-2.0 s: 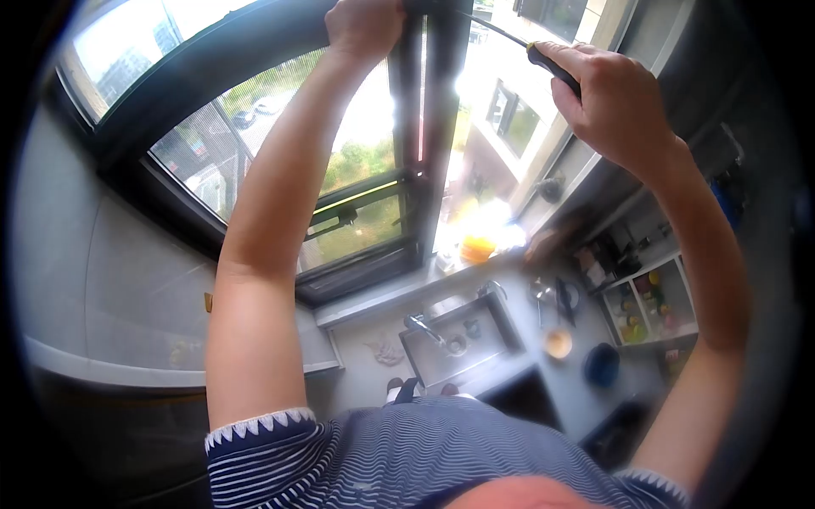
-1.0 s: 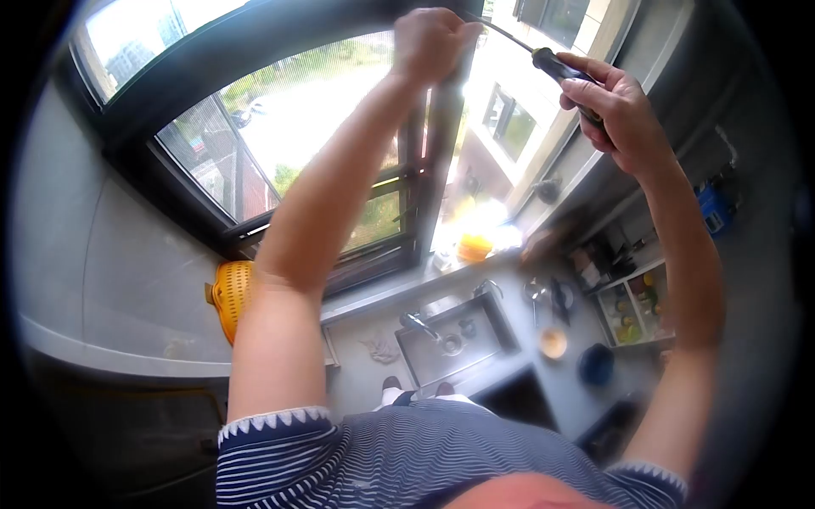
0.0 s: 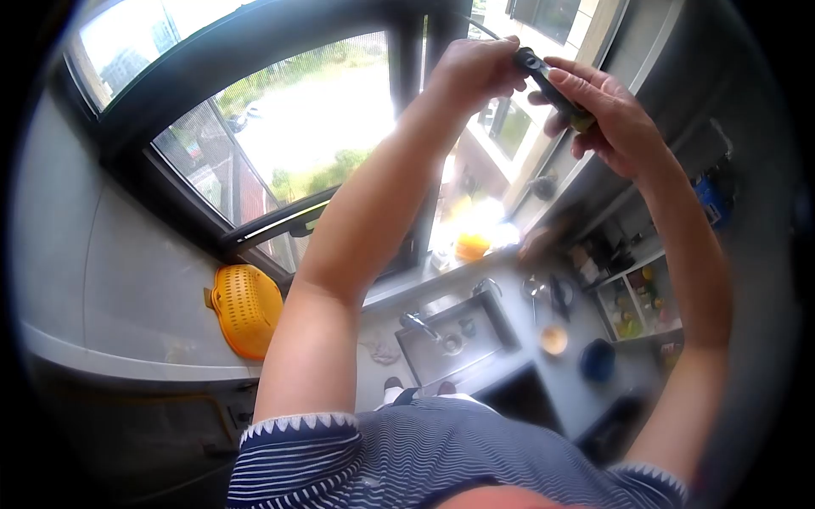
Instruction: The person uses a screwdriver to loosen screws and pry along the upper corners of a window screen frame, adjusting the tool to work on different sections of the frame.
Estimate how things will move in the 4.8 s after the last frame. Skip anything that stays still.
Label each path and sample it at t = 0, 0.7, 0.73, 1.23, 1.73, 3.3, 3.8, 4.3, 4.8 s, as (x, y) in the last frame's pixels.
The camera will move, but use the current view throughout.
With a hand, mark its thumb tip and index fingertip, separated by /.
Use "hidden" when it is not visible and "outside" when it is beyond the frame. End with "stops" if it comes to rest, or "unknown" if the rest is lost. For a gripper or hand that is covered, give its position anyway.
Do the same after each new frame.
left hand: (517, 43)/(519, 59) (385, 17)/(380, 16) (385, 18)/(380, 17) (410, 20)/(397, 21) (512, 41)/(516, 61) unknown
right hand: (552, 76)/(541, 64) (564, 84)/(557, 57) (562, 82)/(556, 58) (553, 80)/(552, 57) (547, 84)/(536, 75) unknown

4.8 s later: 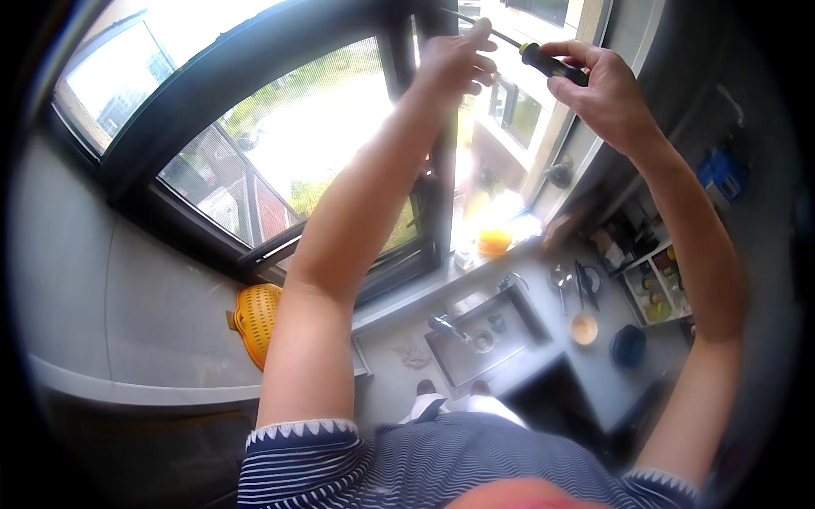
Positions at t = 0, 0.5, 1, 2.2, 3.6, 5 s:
black and yellow screwdriver: (535, 56) (526, 56) (539, 79) (590, 223) (534, 76) (525, 60)
left hand: (484, 26)/(485, 44) (470, 20)/(475, 32) (427, 2)/(426, 8) (446, 19)/(447, 17) (426, 6)/(431, 2) (428, 5)/(431, 4)
right hand: (549, 77)/(544, 50) (554, 70)/(540, 68) (559, 106)/(555, 85) (605, 242)/(600, 228) (565, 96)/(551, 81) (568, 84)/(549, 67)

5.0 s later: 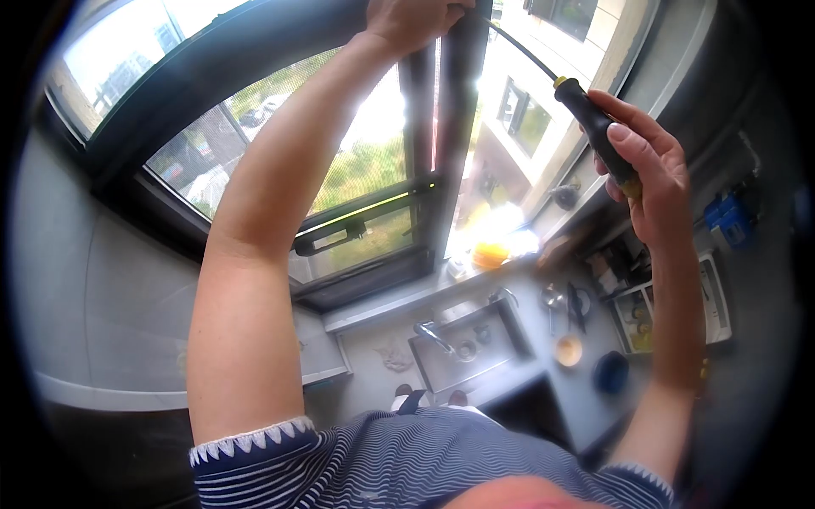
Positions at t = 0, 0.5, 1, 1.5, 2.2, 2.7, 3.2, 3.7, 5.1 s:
black and yellow screwdriver: (569, 93) (574, 97) (596, 128) (562, 180) (146, 289) (106, 284) (87, 291) (73, 325) (68, 302)
left hand: (460, 6)/(464, 5) (461, 6)/(464, 6) (456, 6)/(463, 6) (433, 31)/(429, 25) (125, 264)/(144, 243) (89, 259)/(105, 236) (77, 269)/(93, 235) (98, 361)/(80, 349) (75, 343)/(57, 315)
right hand: (614, 133)/(593, 105) (599, 135)/(588, 100) (613, 178)/(613, 134) (586, 231)/(580, 179) (150, 327)/(154, 284) (97, 324)/(110, 290) (73, 319)/(87, 319) (72, 320)/(92, 322) (59, 287)/(75, 303)

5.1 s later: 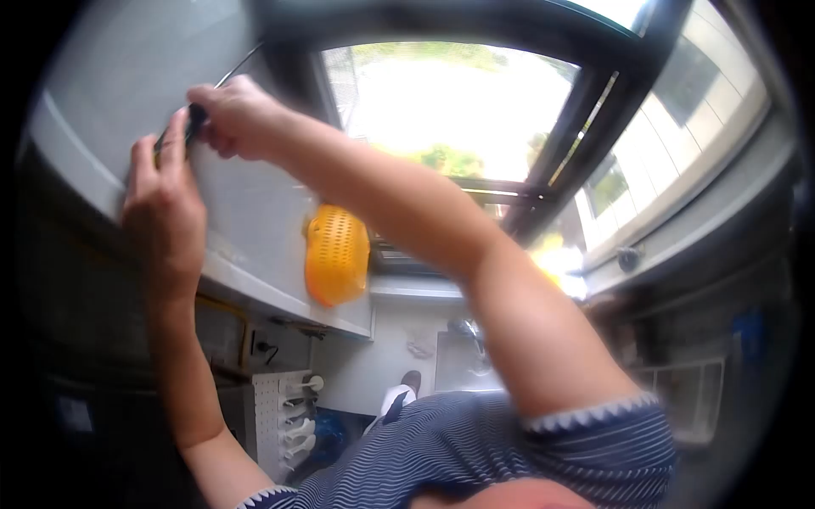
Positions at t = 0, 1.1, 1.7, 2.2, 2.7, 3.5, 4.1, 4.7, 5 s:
black and yellow screwdriver: (196, 115) (210, 100) (210, 99) (207, 101) (207, 100) (205, 102) (204, 101) (206, 115) (205, 103)
left hand: (178, 159)/(176, 115) (188, 127)/(181, 107) (187, 127)/(180, 106) (184, 130)/(177, 110) (183, 132)/(177, 110) (180, 133)/(174, 111) (193, 135)/(180, 105) (205, 130)/(192, 121) (196, 122)/(190, 107)
right hand: (188, 96)/(198, 124) (645, 93)/(649, 92) (641, 85)/(648, 87) (645, 85)/(650, 85) (645, 83)/(650, 81) (633, 88)/(634, 95) (633, 87)/(629, 97) (630, 87)/(628, 92) (630, 89)/(629, 91)

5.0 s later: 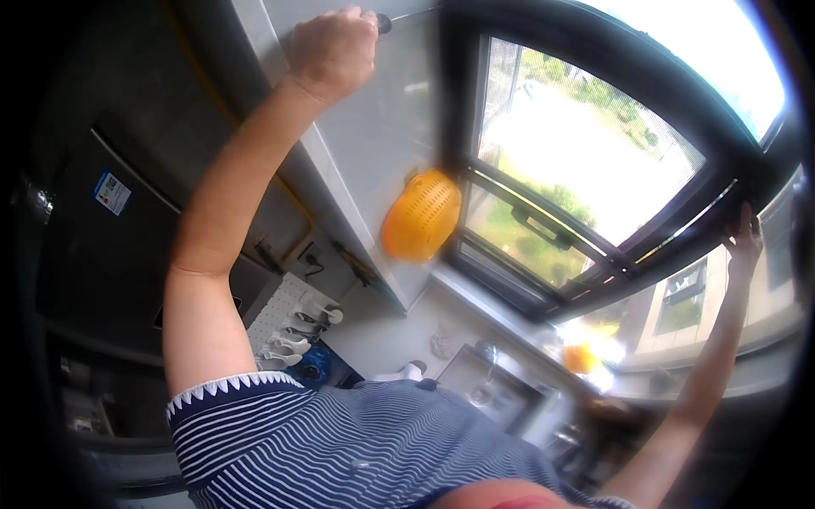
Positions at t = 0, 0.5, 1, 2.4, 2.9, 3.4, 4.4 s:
left hand: (369, 34)/(368, 21) (361, 37)/(363, 22) (354, 32)/(351, 27) (377, 35)/(371, 28) unknown
right hand: (741, 206)/(741, 209) (743, 207)/(744, 207) (744, 209)/(743, 210) (743, 228)/(743, 225) unknown

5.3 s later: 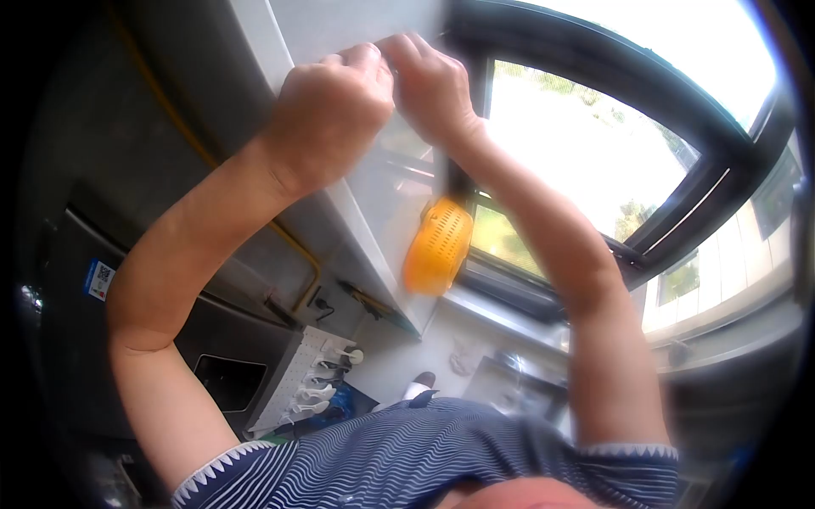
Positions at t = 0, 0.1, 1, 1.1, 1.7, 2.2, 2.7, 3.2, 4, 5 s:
black and yellow screwdriver: (386, 61) (387, 59) (388, 59) (384, 60) (394, 57) (409, 62) (399, 61) (398, 56) (382, 68) (396, 52)
left hand: (362, 84)/(378, 56) (357, 78)/(372, 53) (359, 89)/(365, 56) (347, 89)/(345, 54) (362, 82)/(366, 75) (382, 80)/(381, 83) (369, 89)/(369, 67) (358, 87)/(368, 73) (342, 103)/(350, 73) (349, 78)/(353, 45)
right hand: (390, 67)/(384, 50) (395, 72)/(391, 47) (381, 39)/(391, 68) (382, 34)/(386, 67) (394, 46)/(406, 82) (405, 38)/(401, 65) (409, 47)/(407, 70) (410, 44)/(398, 63) (384, 48)/(392, 71) (395, 34)/(398, 55)

